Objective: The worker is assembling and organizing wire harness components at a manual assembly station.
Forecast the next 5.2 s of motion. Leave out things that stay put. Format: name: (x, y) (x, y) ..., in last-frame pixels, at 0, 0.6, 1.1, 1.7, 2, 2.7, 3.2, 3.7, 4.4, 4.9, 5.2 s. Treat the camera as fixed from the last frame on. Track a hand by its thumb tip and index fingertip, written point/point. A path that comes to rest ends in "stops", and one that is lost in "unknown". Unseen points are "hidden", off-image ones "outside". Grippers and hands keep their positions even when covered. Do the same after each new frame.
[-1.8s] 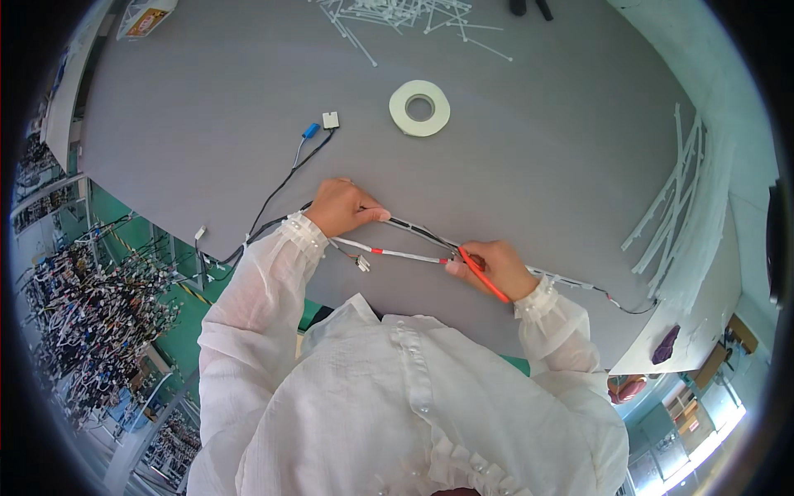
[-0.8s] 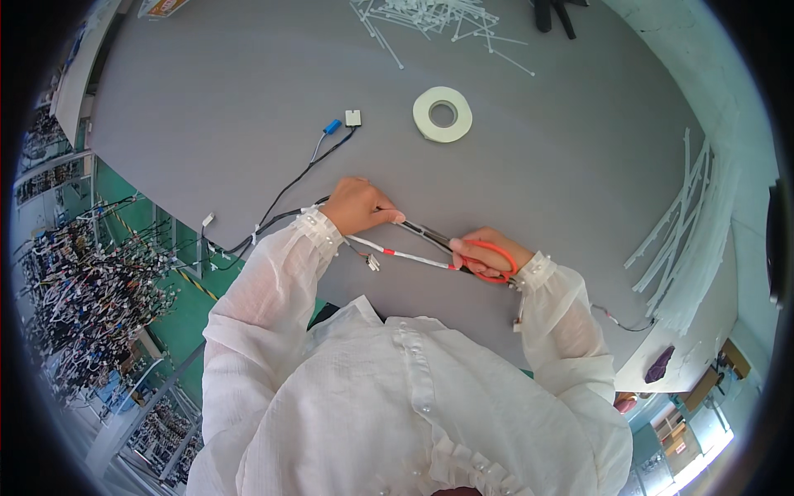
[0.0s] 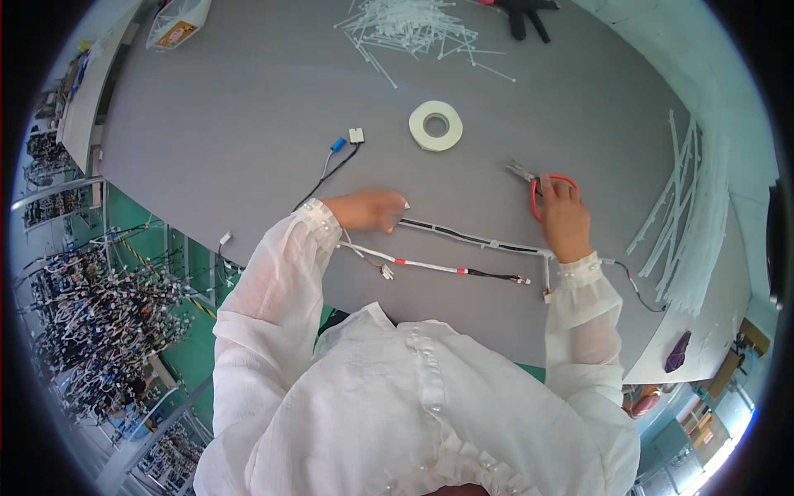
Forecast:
black and white wire harness: (437, 229) (404, 223) (390, 228) (409, 228) (406, 234) (402, 232) (401, 233) (398, 233) (408, 240) (394, 242) (380, 242)
small white cable tie: hidden hidden hidden (399, 225) (376, 256) (370, 243) (369, 235) (368, 231) (370, 225) (365, 229) (373, 230)
left hand: (386, 213)/(403, 209) (376, 215)/(382, 218) (381, 224)/(389, 222) (373, 219)/(387, 209) (367, 225)/(381, 220) (364, 224)/(374, 228) (365, 223)/(373, 223) (364, 225)/(372, 223) (363, 234)/(372, 232) stops
right hand: (532, 207)/(538, 180) (409, 206)/(412, 195) (426, 65)/(432, 62) (396, 250)/(395, 243) (375, 280)/(374, 276) (366, 263)/(365, 261) (365, 250)/(367, 238) (368, 239)/(367, 240) (379, 232)/(384, 233) (367, 227)/(368, 225) (380, 219)/(380, 218)

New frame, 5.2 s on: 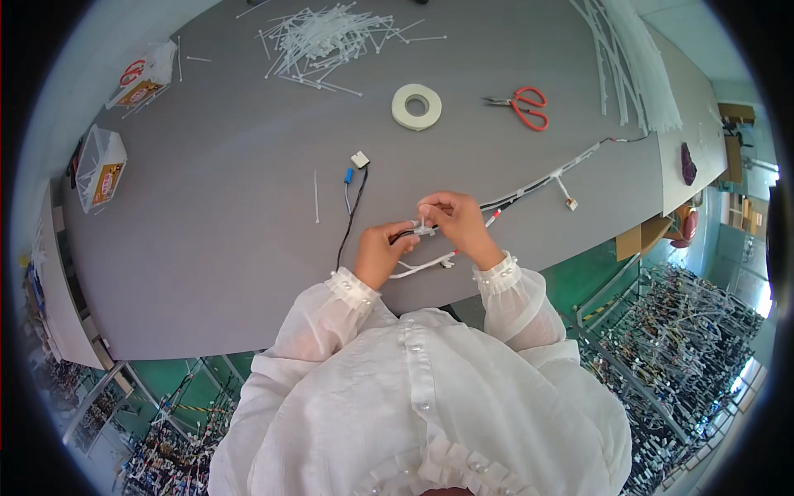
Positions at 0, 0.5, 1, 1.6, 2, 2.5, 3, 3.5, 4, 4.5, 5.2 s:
black and white wire harness: (434, 228) (434, 228) (427, 228) (488, 198) (490, 211) (490, 211) (515, 178) (503, 196) (525, 190) (514, 205) (538, 191)
small white cable tie: (315, 196) (315, 196) (315, 196) (315, 196) (382, 190) (481, 186) (528, 191) (535, 189) (540, 194) (541, 196) (547, 191)
left hand: (416, 239)/(416, 229) (412, 236)/(414, 226) (407, 232)/(408, 222) (373, 244)/(372, 232) (303, 211)/(302, 204) (473, 195)/(472, 182) (523, 181)/(520, 171) (534, 181)/(526, 181) (539, 187)/(533, 185) (543, 191)/(536, 188) (545, 194)/(545, 191)
right hand: (423, 209)/(421, 210) (423, 213)/(419, 211) (421, 215)/(417, 212) (333, 206)/(331, 201) (317, 209)/(321, 202) (504, 192)/(498, 186) (539, 203)/(544, 200) (547, 196)/(550, 196) (547, 204)/(554, 199) (546, 208)/(554, 203) (560, 198)/(560, 191)

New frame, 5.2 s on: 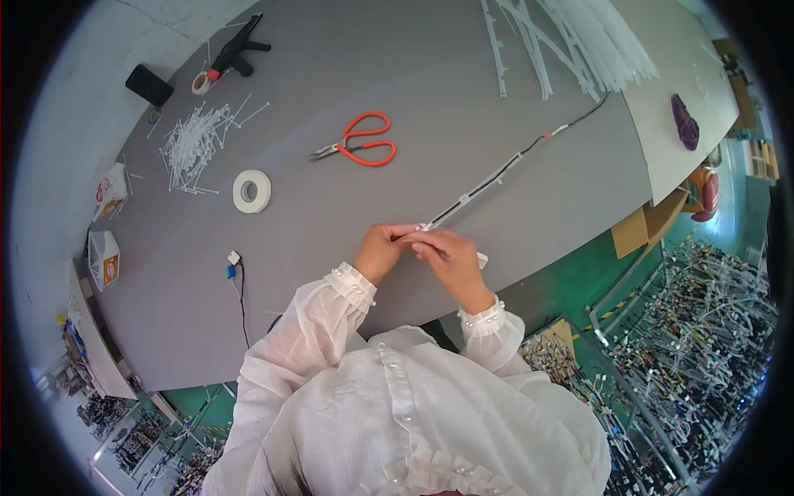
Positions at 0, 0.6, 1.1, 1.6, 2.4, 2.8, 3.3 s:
black and white wire harness: (422, 228) (421, 224) (420, 224) (422, 224) (426, 232) (427, 234) (394, 264)
right hand: (421, 244)/(420, 234) (425, 233)/(424, 235) (425, 230)/(427, 234) (429, 231)/(429, 235) (416, 219)/(417, 217) (426, 234)/(424, 231) (418, 239)/(413, 234)

